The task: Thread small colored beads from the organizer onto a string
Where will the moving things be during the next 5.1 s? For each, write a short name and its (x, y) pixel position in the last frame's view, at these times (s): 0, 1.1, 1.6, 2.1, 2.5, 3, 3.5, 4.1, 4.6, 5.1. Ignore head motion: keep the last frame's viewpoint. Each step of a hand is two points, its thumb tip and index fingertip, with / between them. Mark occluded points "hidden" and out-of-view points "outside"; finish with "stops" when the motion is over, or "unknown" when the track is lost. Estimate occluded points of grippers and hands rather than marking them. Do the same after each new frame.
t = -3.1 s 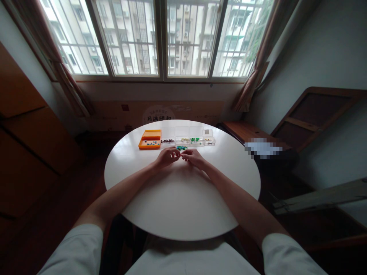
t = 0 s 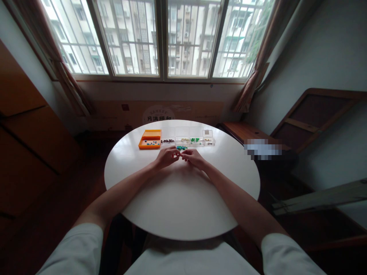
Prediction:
small bead: (180, 154) (180, 155) (186, 147) (189, 138) hidden hidden hidden hidden hidden hidden
right hand: (180, 155)/(180, 156) (180, 155)/(180, 157) (184, 148)/(185, 150) (188, 137)/(189, 138) (192, 150)/(191, 149) (196, 154)/(193, 152) (194, 154)/(194, 154) stops

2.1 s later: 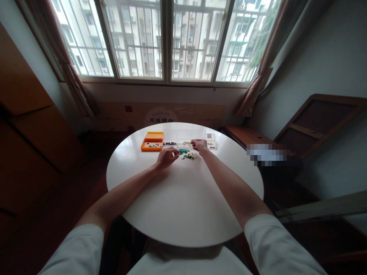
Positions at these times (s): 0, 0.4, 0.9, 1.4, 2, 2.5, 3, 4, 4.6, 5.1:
right hand: (191, 140)/(192, 142) (194, 153)/(193, 152) (198, 158)/(195, 156) (196, 157)/(196, 157) (197, 156)/(196, 156) (198, 158)/(197, 158) (198, 158)/(197, 158) (197, 157)/(196, 157) (198, 154)/(197, 154) (199, 157)/(198, 157)

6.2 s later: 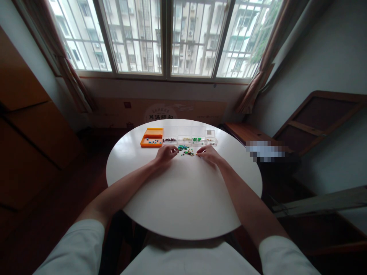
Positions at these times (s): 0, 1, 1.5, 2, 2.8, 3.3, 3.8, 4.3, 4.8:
thin beading string: hidden hidden hidden (196, 154) (196, 154) (196, 154) (192, 149) (183, 156) (183, 154)
left hand: (177, 152)/(178, 151) (177, 152)/(178, 151) (177, 152)/(178, 151) (177, 152)/(178, 152) (172, 151)/(173, 150) (175, 154)/(176, 153) (177, 150)/(177, 151) (183, 156)/(182, 158) (183, 156)/(182, 156)
right hand: (198, 155)/(197, 154) (197, 154)/(196, 153) (198, 153)/(198, 152) (198, 154)/(197, 154) (199, 154)/(197, 154) (199, 154)/(197, 154) (193, 149)/(194, 151) (184, 157)/(184, 157) (183, 155)/(183, 157)

